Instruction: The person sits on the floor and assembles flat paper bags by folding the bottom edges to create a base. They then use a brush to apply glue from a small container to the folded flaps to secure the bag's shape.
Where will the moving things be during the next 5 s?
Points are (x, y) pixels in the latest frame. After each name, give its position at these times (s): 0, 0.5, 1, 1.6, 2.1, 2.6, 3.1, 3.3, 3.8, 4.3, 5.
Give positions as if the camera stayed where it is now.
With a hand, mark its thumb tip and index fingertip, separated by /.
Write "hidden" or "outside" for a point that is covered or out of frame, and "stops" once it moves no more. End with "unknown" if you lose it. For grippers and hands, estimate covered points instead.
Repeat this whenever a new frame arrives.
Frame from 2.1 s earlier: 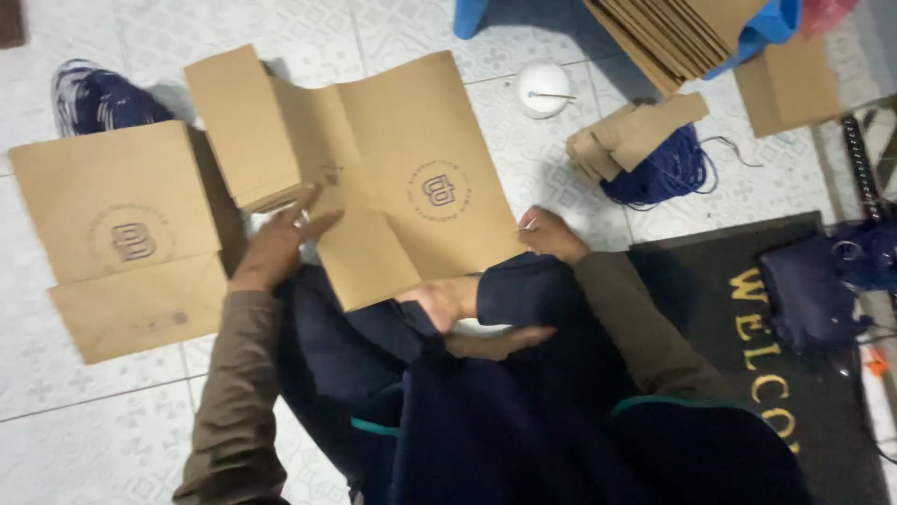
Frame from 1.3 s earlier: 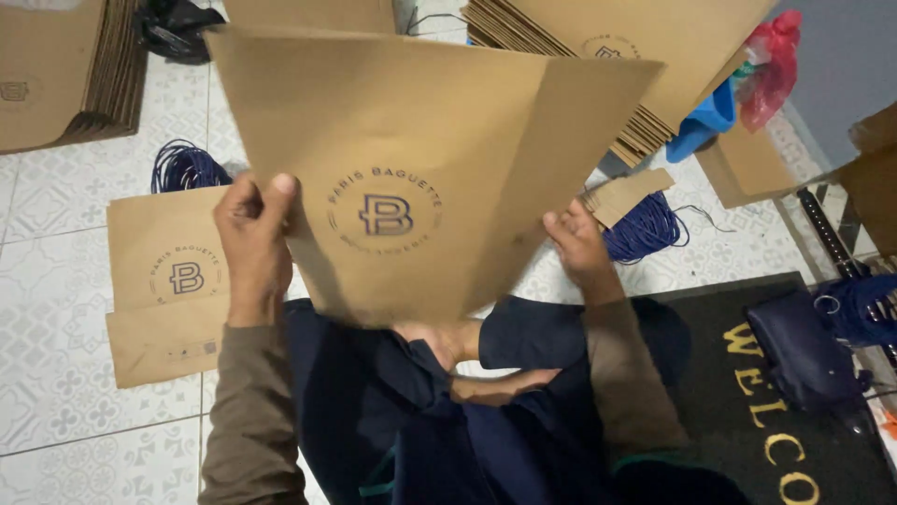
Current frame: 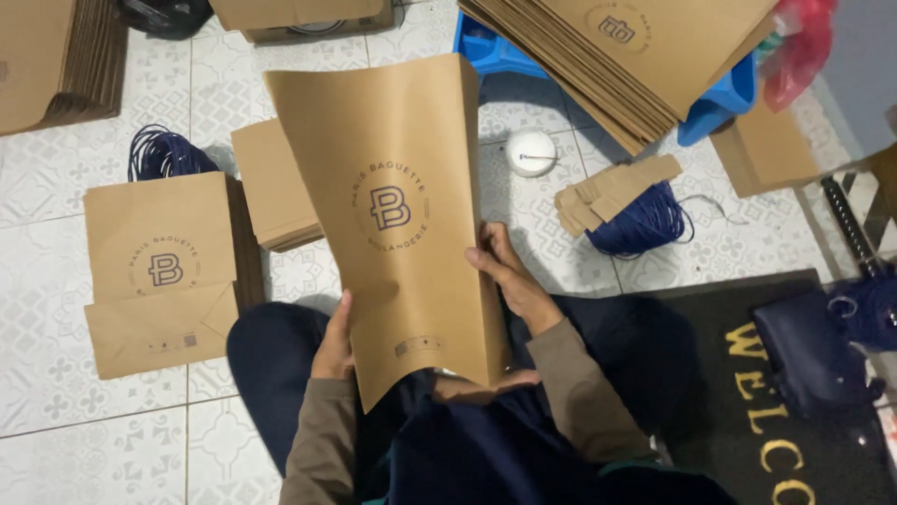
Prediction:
brown paper bag with logo: (399, 224) (397, 227) (394, 227) (379, 230) (379, 219) (397, 221) (444, 221) (441, 220) (451, 222) (452, 221) (457, 187)
left hand: (341, 278)/(376, 285) (338, 287)/(374, 283) (334, 281)/(330, 257) (336, 275)/(328, 257) (324, 265)/(340, 261) (350, 274)/(352, 283) (396, 256)/(400, 249) (395, 250)/(397, 252) (424, 264)/(424, 271) (399, 254)/(405, 258) (396, 187)/(395, 188)
right hand: (464, 248)/(476, 238) (470, 242)/(462, 214) (479, 240)/(478, 233) (459, 238)/(466, 227) (466, 227)/(465, 211) (481, 230)/(484, 227) (502, 209)/(496, 199) (499, 206)/(500, 201) (493, 202)/(499, 184) (410, 265)/(397, 239) (433, 233)/(426, 214)

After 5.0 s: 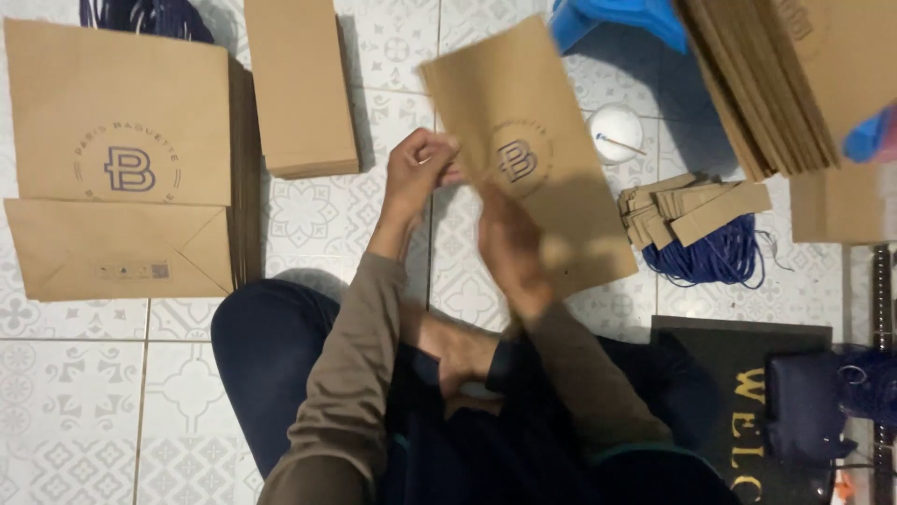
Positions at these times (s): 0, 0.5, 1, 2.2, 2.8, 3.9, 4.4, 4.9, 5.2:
brown paper bag with logo: (530, 166) (584, 179) (562, 171) (503, 181) (501, 185) (506, 184) stops
left hand: (456, 144)/(452, 143) (472, 174)/(464, 119) (480, 187)/(470, 162) (439, 204)/(437, 216) (413, 162)/(413, 172) (413, 153)/(390, 140) (468, 155)/(443, 128) (469, 162)/(442, 135) (471, 162)/(443, 137)
right hand: (483, 211)/(482, 187) (691, 173)/(687, 143) (650, 159)/(663, 152) (564, 138)/(577, 129) (438, 234)/(439, 191) (458, 275)/(457, 238) (464, 279)/(463, 242) (460, 280)/(462, 242) (483, 306)/(472, 276)

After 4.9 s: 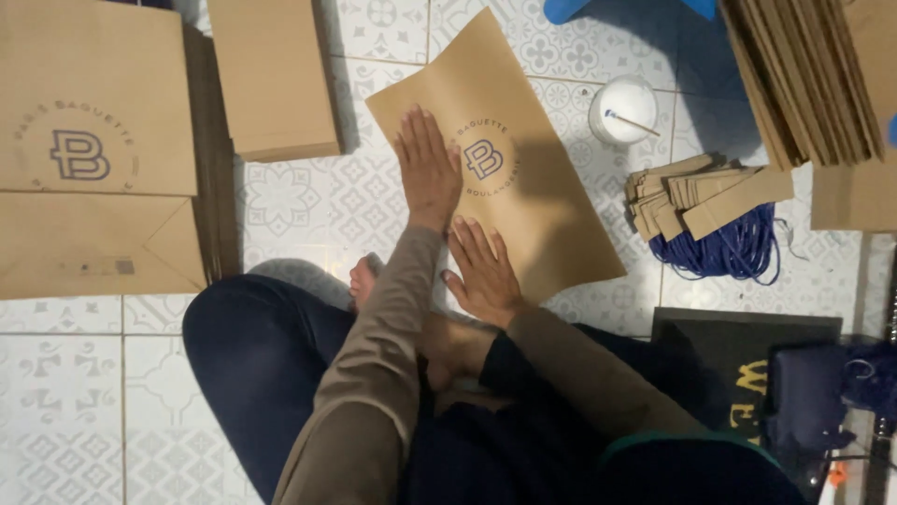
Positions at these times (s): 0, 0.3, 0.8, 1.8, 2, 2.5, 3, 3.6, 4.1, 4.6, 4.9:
left hand: (457, 145)/(428, 114) (459, 145)/(429, 116) (465, 146)/(433, 116) (472, 151)/(442, 118) (553, 203)/(562, 166) (514, 73)/(501, 38) (545, 239)/(550, 202) (412, 203)/(404, 164) (326, 221)/(284, 210) (389, 281)/(362, 263) (448, 302)/(395, 283)
right hand: (446, 274)/(448, 234) (470, 301)/(459, 269) (477, 136)/(478, 99) (546, 239)/(554, 202) (547, 243)/(553, 204) (545, 246)/(556, 205) (547, 241)/(556, 204) (551, 241)/(562, 204) (547, 240)/(561, 206) (551, 239)/(561, 205) (541, 232)/(580, 193)

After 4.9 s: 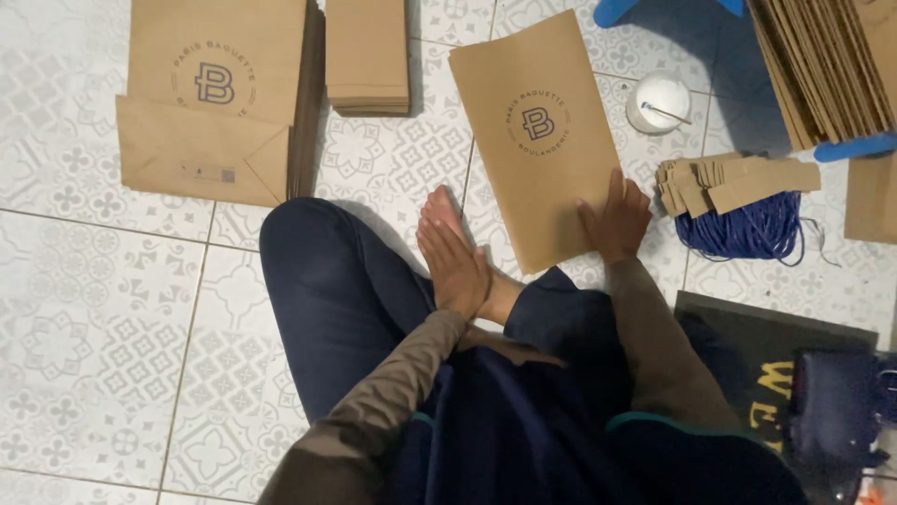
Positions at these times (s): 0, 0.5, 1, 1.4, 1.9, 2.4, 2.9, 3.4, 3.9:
brown paper bag with logo: (541, 140) (546, 147) (556, 126) (575, 132) (644, 138) (729, 139) (777, 169) (783, 159) (741, 167)
left hand: (484, 246)/(440, 221) (501, 277)/(485, 235) (516, 328)/(522, 302) (489, 200)/(474, 131) (621, 249)/(615, 117) (667, 217)/(734, 104) (689, 231)/(807, 106) (687, 264)/(728, 155) (660, 193)/(660, 179)
right hand: (576, 204)/(615, 168) (602, 212)/(628, 200) (637, 181)/(655, 155) (695, 151)/(683, 136) (800, 15)/outside (660, 196)/(796, 38) (766, 222)/(780, 115) (802, 226)/outside (739, 270)/(739, 247)

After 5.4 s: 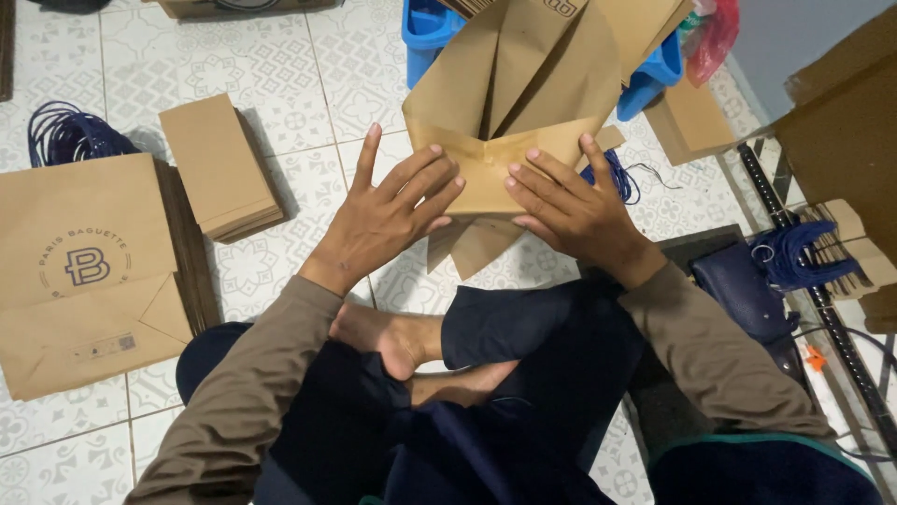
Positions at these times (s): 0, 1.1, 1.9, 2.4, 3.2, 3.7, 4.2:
brown paper bag with logo: (502, 133) (485, 126) (492, 126) (498, 131) (502, 131) (491, 123) (479, 124)
left hand: (446, 211)/(460, 182) (440, 219)/(458, 201) (413, 185)/(437, 171) (428, 153)/(453, 141) (451, 89)/(470, 112) (436, 177)/(456, 131) (453, 219)/(456, 172)
right hand: (512, 211)/(508, 184) (496, 173)/(509, 152) (503, 82)/(514, 105) (484, 99)/(484, 45) (493, 191)/(500, 173) (506, 201)/(513, 189) (495, 202)/(495, 186)

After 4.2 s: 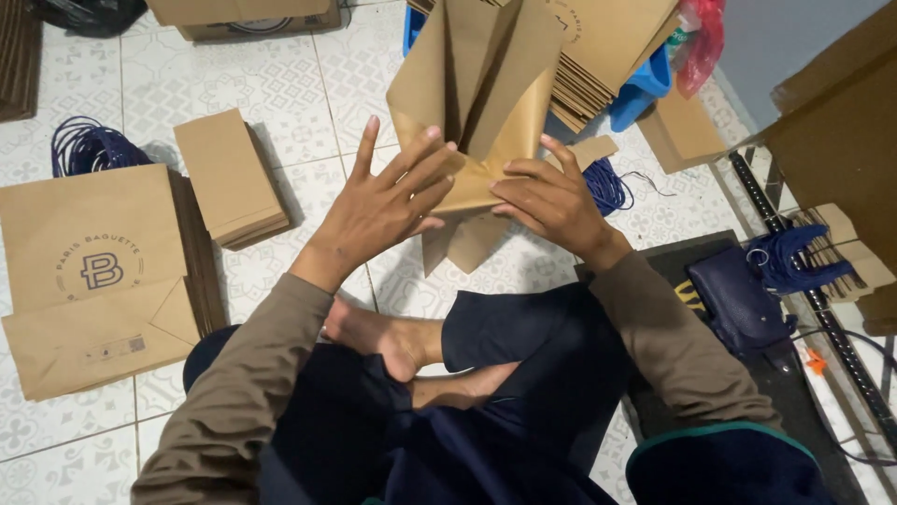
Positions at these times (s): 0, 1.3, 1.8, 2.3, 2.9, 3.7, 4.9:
brown paper bag with logo: (474, 133) (480, 129) (483, 126) (469, 130) (468, 135) (472, 170) (507, 222)
left hand: (450, 224)/(452, 178) (451, 212)/(446, 191) (446, 199)/(442, 200) (418, 192)/(417, 196) (491, 223)/(484, 194) (417, 185)/(372, 145) (462, 179)/(474, 158)
right hand: (490, 207)/(490, 191) (482, 206)/(490, 194) (465, 207)/(470, 199) (492, 228)/(492, 209) (488, 200)/(507, 184) (508, 227)/(525, 226) (470, 162)/(471, 155)

